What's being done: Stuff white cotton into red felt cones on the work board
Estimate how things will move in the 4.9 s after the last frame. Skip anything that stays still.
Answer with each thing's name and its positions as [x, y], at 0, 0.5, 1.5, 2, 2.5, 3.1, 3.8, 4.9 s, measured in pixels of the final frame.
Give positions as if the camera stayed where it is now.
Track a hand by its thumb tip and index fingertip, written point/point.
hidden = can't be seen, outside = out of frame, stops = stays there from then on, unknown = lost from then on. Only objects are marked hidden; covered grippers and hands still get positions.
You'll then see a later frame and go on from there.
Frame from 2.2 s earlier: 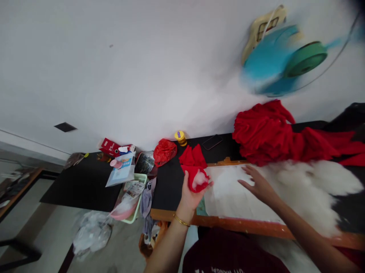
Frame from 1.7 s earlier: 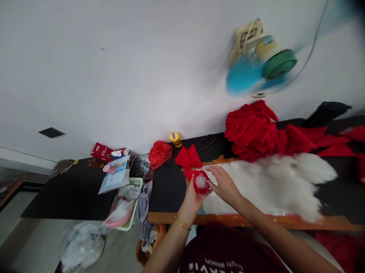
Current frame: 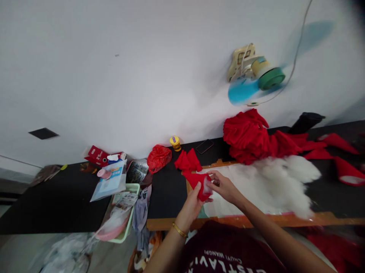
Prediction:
red felt cone: [198, 184] [198, 183] [202, 181] [201, 180] [202, 181] [208, 183] [301, 198] hidden
left hand: [202, 183]/[208, 184] [194, 173]/[197, 175] [198, 172]/[203, 173] [201, 173]/[205, 176] [204, 175]/[206, 177] [217, 188]/[207, 177] [231, 200]/[221, 188] [203, 189]/[203, 186]
right hand: [208, 183]/[206, 175] [212, 185]/[207, 182] [215, 186]/[207, 179] [209, 187]/[202, 186] [212, 193]/[204, 193] [220, 195]/[213, 188] [304, 193]/[297, 197] [239, 173]/[236, 172]

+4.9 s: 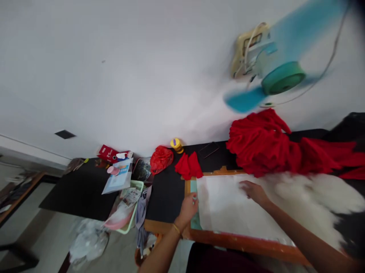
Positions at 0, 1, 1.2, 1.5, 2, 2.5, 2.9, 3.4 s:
red felt cone: [195, 165] [210, 190] [207, 190] [206, 189] [210, 190] [213, 187] [217, 189] [202, 192]
white cotton tuft: [244, 189] [219, 201] [212, 205] [211, 203] [212, 207] [213, 213] [216, 216] hidden
left hand: [198, 201]/[199, 197] [207, 195]/[209, 195] [207, 200]/[210, 197] [206, 198]/[209, 197] [213, 212]/[217, 212] [207, 210]/[212, 208] [212, 213]/[217, 214] [198, 188]/[191, 172]
right hand: [243, 187]/[240, 185] [210, 196]/[209, 198] [212, 197]/[211, 197] [210, 207]/[206, 200] [208, 203]/[207, 201] [206, 203]/[206, 202] [211, 205]/[210, 199] [200, 199]/[201, 200]

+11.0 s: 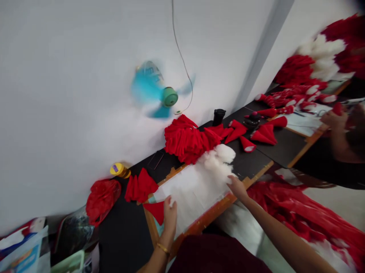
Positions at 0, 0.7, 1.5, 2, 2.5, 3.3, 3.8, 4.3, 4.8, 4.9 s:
white cotton tuft: hidden [205, 170] [187, 187] [169, 209] [163, 212] [163, 209] [170, 210] stops
right hand: [228, 182]/[226, 176] [209, 182]/[203, 170] [196, 184]/[193, 180] [170, 206]/[171, 203] [163, 209]/[165, 207] [165, 214]/[164, 205] [173, 205]/[172, 198] [177, 200]/[178, 202] [179, 200]/[175, 198] [177, 203]/[173, 197]

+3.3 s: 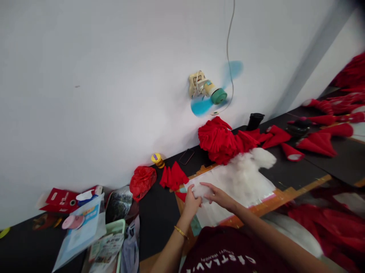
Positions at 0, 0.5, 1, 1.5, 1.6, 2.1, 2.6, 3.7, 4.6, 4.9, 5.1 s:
red felt cone: [181, 196] [181, 196] [181, 196] [181, 196] [181, 196] [181, 196] [181, 196] [202, 205] [184, 186] [188, 179] [180, 179]
white cotton tuft: [200, 192] [207, 194] [211, 194] [209, 193] [209, 194] [205, 192] [208, 206] [205, 195] [207, 189] [200, 186] [195, 185]
left hand: [200, 199]/[195, 186] [204, 197]/[202, 191] [209, 196]/[205, 193] [205, 195]/[204, 195] [210, 197]/[207, 193] [205, 193]/[199, 188] unknown
right hand: [205, 194]/[201, 188] [211, 189]/[208, 184] [214, 186]/[214, 189] [216, 186]/[211, 186] [214, 189]/[209, 185] [215, 187]/[210, 180] [214, 207]/[209, 207] [209, 193]/[206, 193] [204, 191]/[198, 187] unknown

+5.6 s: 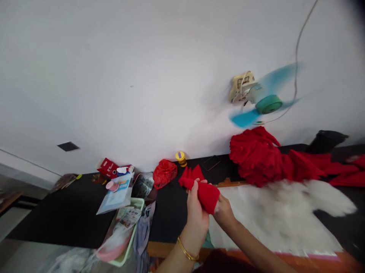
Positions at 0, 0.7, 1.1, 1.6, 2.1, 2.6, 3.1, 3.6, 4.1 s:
red felt cone: [205, 195] [205, 199] [199, 197] [208, 196] [213, 196] [218, 195] [221, 202] [208, 199] [217, 203]
white cotton tuft: [217, 206] [212, 200] [209, 197] [213, 199] [217, 200] [226, 203] [221, 201] [216, 200] [217, 203]
left hand: [196, 182]/[197, 180] [200, 184]/[206, 184] [197, 185]/[203, 186] [213, 190]/[208, 183] unknown
right hand: [206, 199]/[200, 191] [218, 202]/[207, 202] [214, 206]/[209, 201] [216, 205]/[206, 197] [221, 208]/[219, 197] [227, 205]/[221, 201] [222, 206]/[217, 201] [226, 209]/[223, 203] [226, 210]/[217, 204]

